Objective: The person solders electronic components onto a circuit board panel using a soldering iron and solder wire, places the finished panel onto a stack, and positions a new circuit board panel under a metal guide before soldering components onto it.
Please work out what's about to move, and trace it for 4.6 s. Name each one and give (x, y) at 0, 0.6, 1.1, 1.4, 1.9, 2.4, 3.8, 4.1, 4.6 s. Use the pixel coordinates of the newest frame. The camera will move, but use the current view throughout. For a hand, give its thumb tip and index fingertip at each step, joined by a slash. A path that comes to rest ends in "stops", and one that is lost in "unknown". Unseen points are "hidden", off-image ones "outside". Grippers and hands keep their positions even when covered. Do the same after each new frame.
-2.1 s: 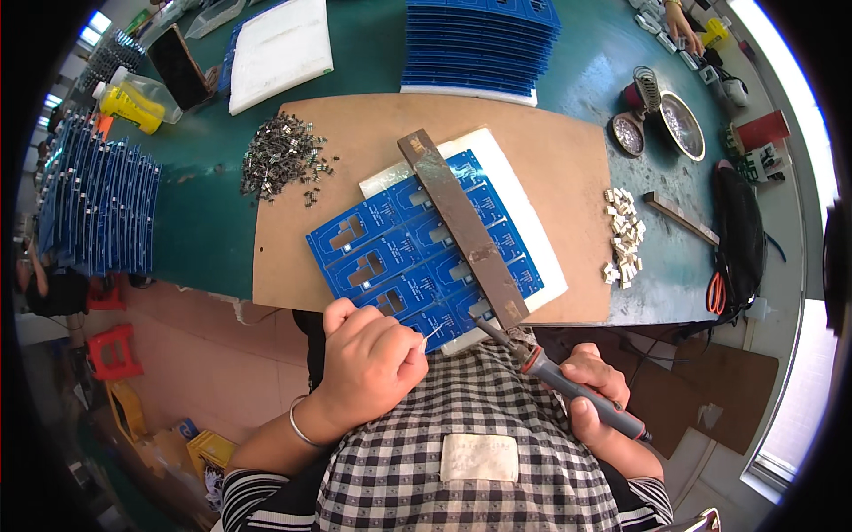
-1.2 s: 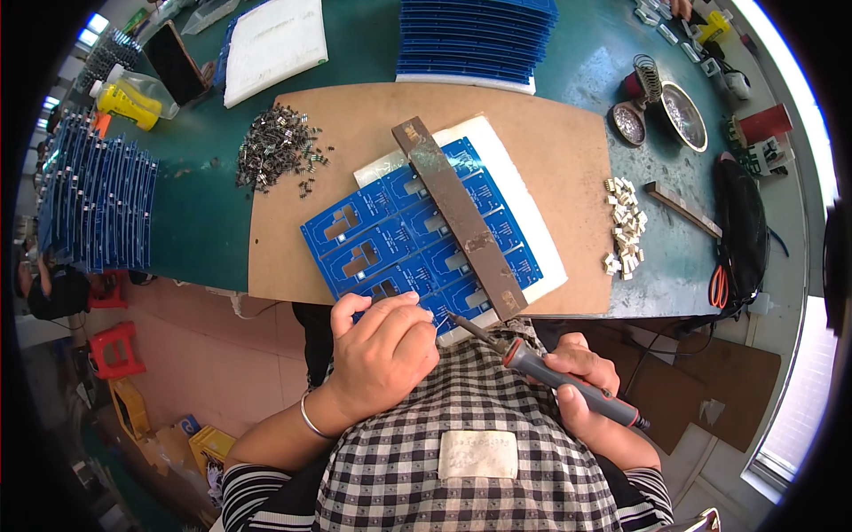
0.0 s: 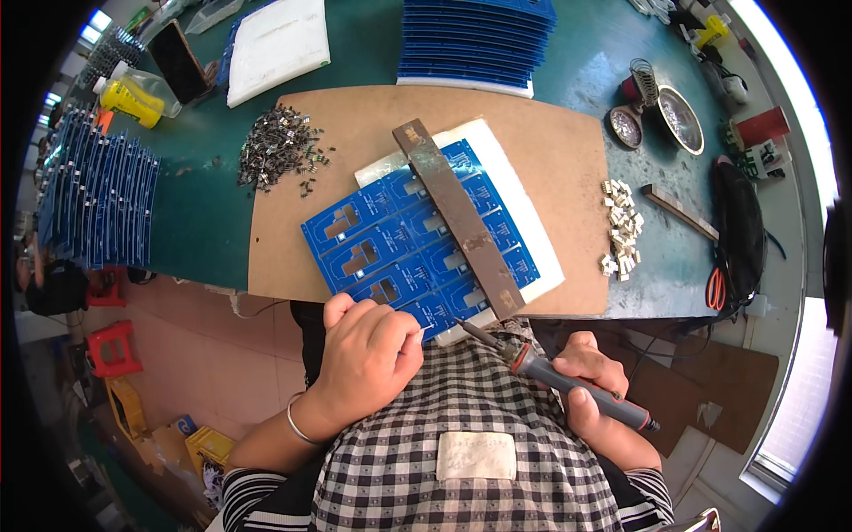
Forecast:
gray and orange soldering iron: (549, 372) (539, 372) (536, 368) (542, 375) (554, 256) (537, 223) (563, 206) (560, 198) (566, 202)
thin solder wire: (429, 329) (443, 332) (421, 318) (406, 308) (527, 309) (506, 259) (450, 172) stops
left hand: (415, 332)/(413, 332) (423, 334)/(425, 340) (426, 323)/(427, 328) (392, 316)/(390, 304) (495, 304)/(505, 294) (465, 262)/(468, 250) (420, 188)/(421, 183) (420, 183)/(423, 179) (418, 178)/(423, 169)
right hand: (566, 399)/(553, 367) (556, 397)/(544, 368) (553, 391)/(540, 362) (560, 398)/(548, 370) (515, 333)/(541, 290) (529, 268)/(538, 243) (580, 209)/(570, 204) stops

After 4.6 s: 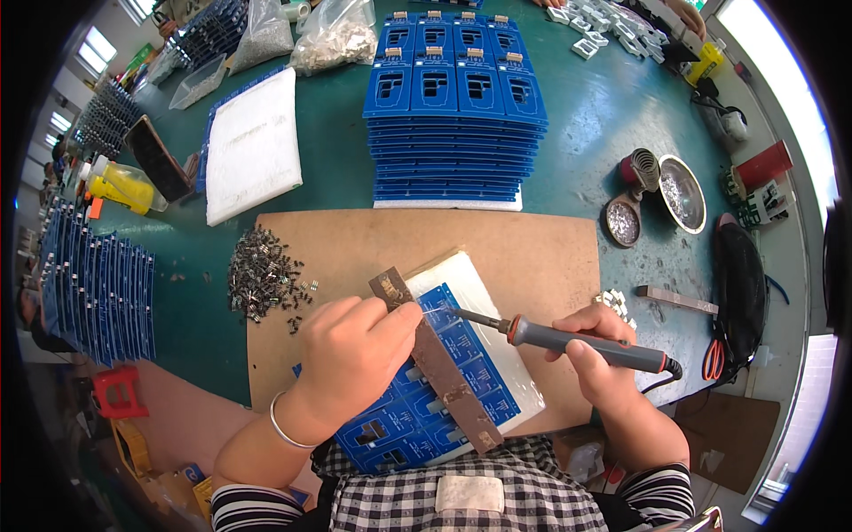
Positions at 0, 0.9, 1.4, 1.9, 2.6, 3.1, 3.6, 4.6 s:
gray and orange soldering iron: (550, 338) (546, 357) (546, 352) (543, 351) (563, 379) (557, 380) (553, 373) (559, 392)
thin solder wire: (433, 311) (438, 328) (441, 319) (437, 313) (448, 350) (454, 349) (457, 339) (458, 360)
left hand: (399, 322)/(403, 319) (417, 335)/(409, 342) (418, 329)/(412, 335) (414, 319)/(413, 318) (426, 358)/(430, 355) (432, 359)/(436, 358) (433, 349)/(440, 346) (433, 368)/(437, 367)
right hand: (564, 345)/(560, 329) (559, 370)/(556, 349) (562, 362)/(558, 343) (557, 364)/(554, 346) (578, 397)/(575, 372) (570, 394)/(568, 372) (565, 386)/(562, 366) (572, 407)/(569, 382)

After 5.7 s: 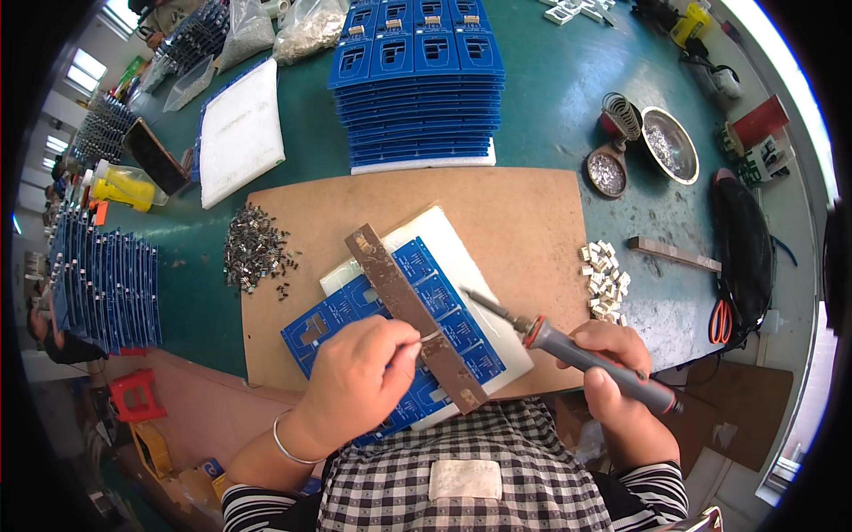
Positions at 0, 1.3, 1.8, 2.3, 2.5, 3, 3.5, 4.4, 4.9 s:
gray and orange soldering iron: (562, 348) (563, 373) (560, 370) (556, 365) (554, 363) (574, 377) (563, 383) (559, 378) (566, 386)
thin solder wire: (430, 336) (443, 349) (447, 345) (446, 339) (443, 338) (455, 355) (456, 355) (454, 347) (464, 349)
left hand: (418, 352)/(415, 342) (416, 359)/(417, 360) (419, 356)/(417, 361) (417, 349)/(419, 352) (416, 347)/(418, 350) (425, 367)/(426, 370) (426, 367)/(429, 370) (430, 356)/(427, 364) (438, 365)/(444, 359)
right hand: (573, 391)/(573, 338) (578, 387)/(566, 359) (573, 385)/(560, 358) (569, 379)/(556, 352) (567, 378)/(555, 349) (583, 388)/(574, 363) (573, 396)/(564, 370) (569, 392)/(560, 366) (576, 396)/(567, 373)

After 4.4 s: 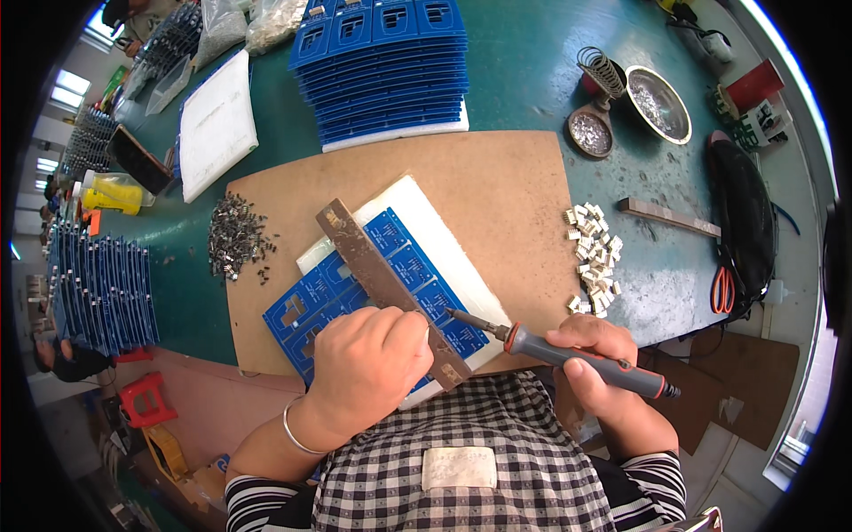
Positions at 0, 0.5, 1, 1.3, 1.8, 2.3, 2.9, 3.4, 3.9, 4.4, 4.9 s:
gray and orange soldering iron: (547, 351) (556, 360) (577, 384) (573, 384) (570, 380) (566, 375) (581, 392) (573, 390) (569, 385) (582, 392) (572, 384)
thin solder wire: (434, 321) (445, 323) (457, 349) (463, 344) (462, 337) (463, 346) (463, 357) (464, 354) (444, 347) (421, 339) (399, 338)
left hand: (411, 332)/(406, 340) (420, 340)/(424, 334) (433, 360)/(438, 358) (440, 356)/(444, 358) (441, 352)/(439, 357) (440, 337)/(438, 340) (438, 366)/(437, 369) (440, 360)/(442, 363) (446, 350)/(448, 351) (405, 347)/(404, 348) (385, 346)/(383, 342)
right hand: (559, 366)/(548, 338) (567, 371)/(557, 345) (582, 398)/(574, 370) (576, 398)/(569, 369) (572, 392)/(566, 363) (569, 387)/(562, 359) (586, 402)/(578, 375) (577, 400)/(569, 374) (574, 395)/(565, 371) (584, 398)/(575, 375) (579, 393)/(569, 366)

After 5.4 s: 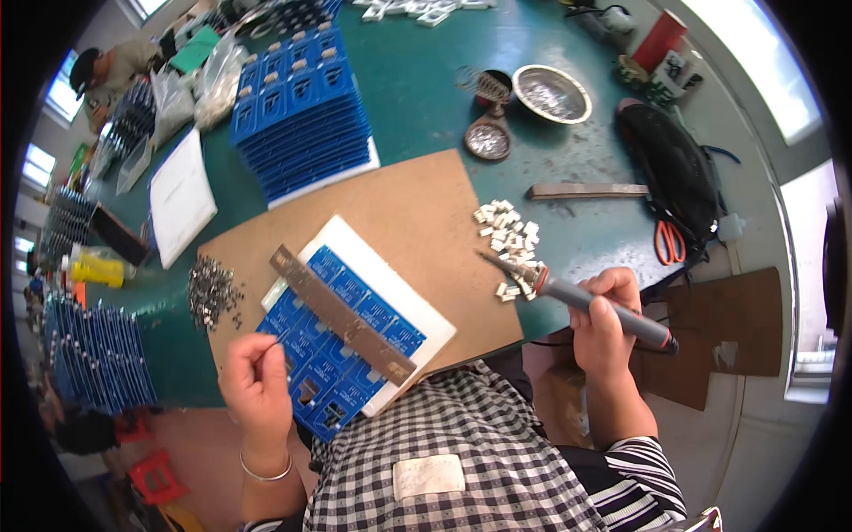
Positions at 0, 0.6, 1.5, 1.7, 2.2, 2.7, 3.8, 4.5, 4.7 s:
gray and orange soldering iron: (575, 295) (613, 142) (601, 197) stops
blue circuit board panel: (339, 338) (339, 338) (339, 338) (331, 336) (331, 332) (272, 319) (251, 317) (321, 313) (322, 306)
flat rusty metal guide bar: (341, 318) (341, 318) (341, 318) (333, 311) (413, 258) (440, 254) (432, 246) (429, 258) (429, 258)
left hand: (278, 346)/(270, 342) (222, 374)/(238, 390) (231, 398)/(258, 402) (290, 407)/(306, 395) (309, 396)/(317, 380) (277, 401)/(282, 385) (263, 410)/(259, 390) (303, 402)/(305, 381) (295, 391)/(304, 373)
right hand: (592, 304)/(595, 286) (608, 127)/(613, 126) (502, 267)/(490, 243) (360, 328)/(347, 285) (411, 264)/(405, 217) (446, 262)/(437, 218) (443, 262)/(439, 220) (527, 253)/(529, 224) (613, 247)/(596, 233)

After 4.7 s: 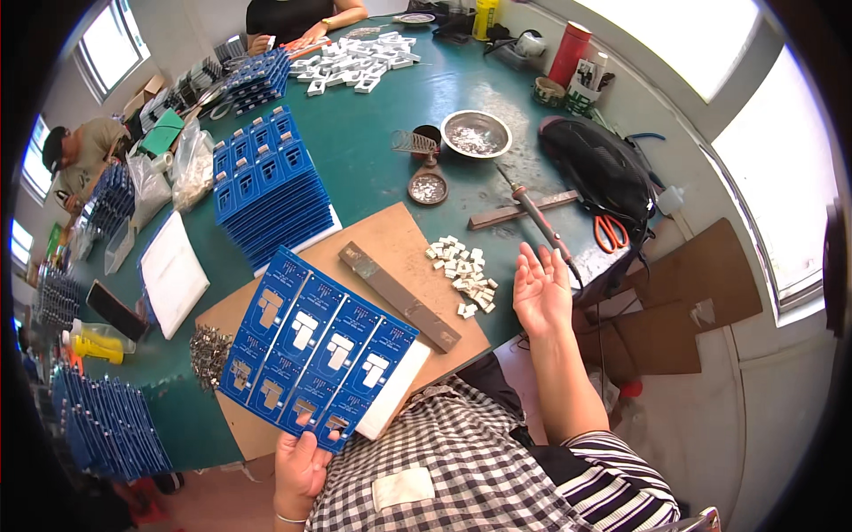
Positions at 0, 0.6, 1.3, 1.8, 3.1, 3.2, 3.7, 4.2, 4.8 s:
gray and orange soldering iron: (535, 214) (538, 262) (417, 342) (414, 342) (475, 214) (470, 225) (487, 187) (518, 196) (538, 195)
blue circuit board panel: (317, 348) (333, 356) (330, 367) (328, 366) (327, 364) (327, 363) (327, 363) (329, 364) (280, 340)
left hand: (305, 428)/(310, 411) (341, 434)/(342, 412) (354, 444)/(340, 415) (354, 446)/(339, 418) (338, 443)/(329, 418) (338, 444)/(328, 417) (339, 443)/(329, 417) (332, 441)/(327, 414) (292, 432)/(285, 405)
right hand: (557, 251)/(540, 243) (567, 271)/(556, 273) (445, 336)/(435, 324) (444, 336)/(432, 324) (469, 224)/(469, 205) (467, 232)/(462, 215) (497, 178)/(491, 185) (533, 192)/(523, 196) (561, 206)/(537, 196)

